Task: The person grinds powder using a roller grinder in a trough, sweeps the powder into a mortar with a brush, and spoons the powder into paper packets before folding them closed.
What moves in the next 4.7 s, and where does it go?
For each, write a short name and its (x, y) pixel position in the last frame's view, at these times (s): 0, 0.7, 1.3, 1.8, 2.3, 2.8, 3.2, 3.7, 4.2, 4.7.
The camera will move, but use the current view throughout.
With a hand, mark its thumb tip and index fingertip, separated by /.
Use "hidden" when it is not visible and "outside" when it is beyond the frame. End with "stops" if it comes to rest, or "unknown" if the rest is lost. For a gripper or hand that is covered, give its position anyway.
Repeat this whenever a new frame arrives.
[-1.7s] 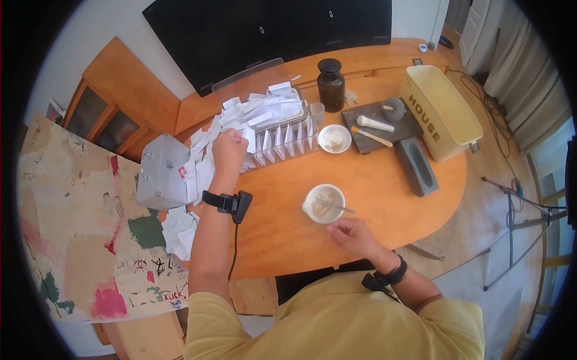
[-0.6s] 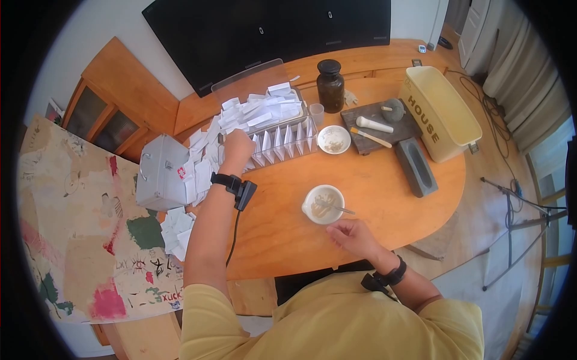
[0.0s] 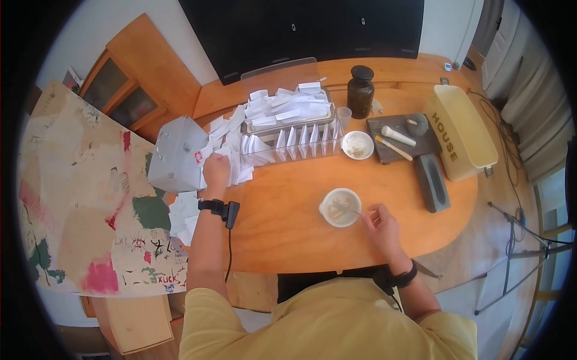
white paper packet: hidden hidden hidden (229, 170) (230, 173) (255, 186) (303, 206) (313, 208) (319, 208) (312, 207)
small metal spoon: (350, 210) (349, 209) (349, 210) (350, 210) (349, 210) (345, 207) (350, 204) (342, 203) (343, 205) (338, 204)
left hand: (226, 157)/(221, 158) (227, 178)/(218, 172) (223, 181)/(220, 176) (223, 182)/(222, 181) (238, 182)/(221, 178) (265, 200)/(243, 178) (304, 220)/(291, 195) (315, 223)/(303, 194) (320, 223)/(310, 194) (313, 219)/(304, 195)
right hand: (362, 216)/(371, 212) (358, 212)/(356, 209) (358, 211)/(356, 211) (359, 212)/(358, 212) (357, 213)/(357, 211) (358, 213)/(354, 210) (365, 210)/(361, 206) (361, 206)/(355, 203) (361, 207)/(356, 205) (358, 202)/(351, 201)

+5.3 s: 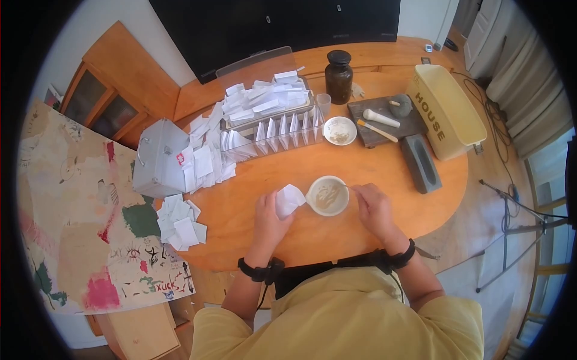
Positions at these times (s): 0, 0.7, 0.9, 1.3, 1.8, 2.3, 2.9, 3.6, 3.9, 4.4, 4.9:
white paper packet: (294, 199) (289, 200) (291, 201) (290, 200) (290, 201) (291, 202) (292, 203) (297, 207) (305, 209) (294, 210) (298, 208)
small metal spoon: (343, 187) (336, 199) (336, 195) (338, 192) (344, 193) (340, 201) (340, 201) (340, 205) (321, 207) (342, 202) (336, 201)
right hand: (359, 196)/(353, 191) (352, 201)/(348, 196) (350, 199)/(346, 195) (351, 199)/(346, 194) (358, 204)/(354, 198) (352, 208)/(349, 203) (353, 202)/(349, 199) (358, 199)/(351, 201) (342, 209)/(336, 205) (356, 203)/(354, 200) (354, 200)/(347, 200)

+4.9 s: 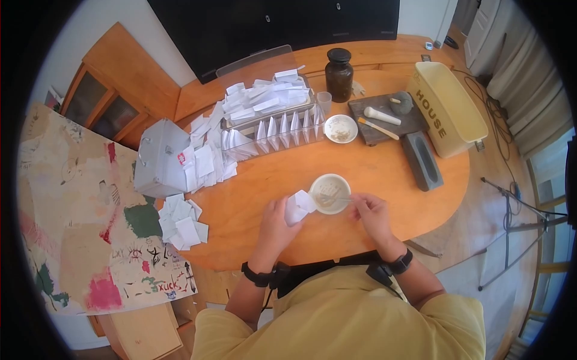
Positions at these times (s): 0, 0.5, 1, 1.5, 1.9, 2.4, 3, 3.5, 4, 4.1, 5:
white paper packet: (299, 206) (296, 206) (296, 208) (300, 208) (298, 209) (303, 210) (300, 211) (302, 212) (300, 212) (300, 212) (281, 200)
right hand: (355, 198)/(349, 198) (356, 196)/(353, 193) (354, 199)/(348, 200) (358, 197)/(353, 194) (351, 202)/(347, 204) (355, 201)/(351, 197) (353, 200)/(348, 201) (358, 202)/(355, 198) (353, 203)/(348, 203) (353, 202)/(349, 202) (363, 195)/(360, 191)

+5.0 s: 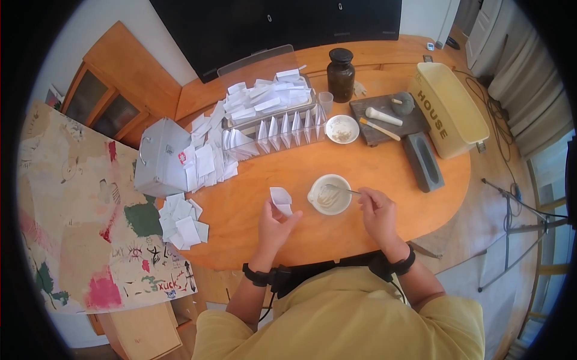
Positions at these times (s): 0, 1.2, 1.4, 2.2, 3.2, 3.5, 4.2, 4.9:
small metal spoon: (343, 189) (343, 195) (353, 199) (352, 135) stops
white ceramic mortar with spout: (330, 194) (330, 194) (330, 194) (330, 194) (324, 195) (329, 192) (332, 191) (341, 186)
right hand: (364, 196)/(361, 192) (357, 207)/(351, 199) (365, 208)/(359, 202) (365, 142)/(364, 137) (327, 216)/(323, 175) (332, 212)/(331, 173) (330, 210)/(337, 173) (343, 204)/(345, 167)

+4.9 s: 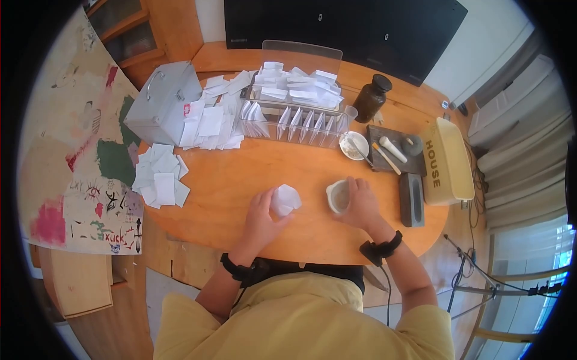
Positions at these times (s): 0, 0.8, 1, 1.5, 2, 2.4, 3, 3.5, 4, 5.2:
white paper packet: (286, 200) (315, 207) (321, 208) (328, 208) (332, 205) (337, 202) (341, 198) (342, 197) (344, 196) (300, 165)
left hand: (289, 215)/(275, 188) (314, 224)/(308, 197) (319, 225)/(313, 201) (326, 223)/(318, 203) (329, 219)/(321, 201) (333, 215)/(326, 199) (338, 214)/(330, 196) unknown
right hand: (337, 214)/(351, 180) (351, 216)/(340, 181) (354, 213)/(339, 186) (357, 204)/(344, 184) (360, 198)/(347, 182) (362, 192)/(351, 176) (366, 188)/(355, 175) (365, 182)/(356, 170) (367, 185)/(356, 170) (341, 207)/(357, 172)

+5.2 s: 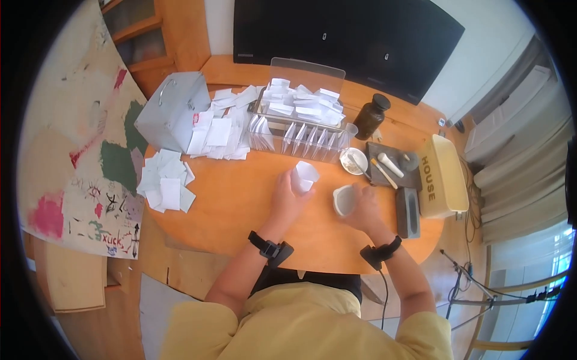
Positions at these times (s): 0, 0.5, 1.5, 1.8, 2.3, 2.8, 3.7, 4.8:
white paper packet: (304, 177) (311, 179) (321, 208) (321, 210) (316, 159) (332, 125) (335, 135) (334, 139)
left hand: (312, 190)/(292, 169) (321, 194)/(302, 173) (318, 191)/(316, 192) (318, 197)/(314, 195) (308, 149)/(304, 147) (327, 121)/(323, 119) (334, 136)/(329, 134) (332, 133)/(327, 131)
right hand: (341, 218)/(356, 185) (328, 206)/(344, 186) (325, 199)/(321, 200) (324, 199)/(320, 200) (346, 206)/(348, 206) (350, 223)/(349, 224) stops

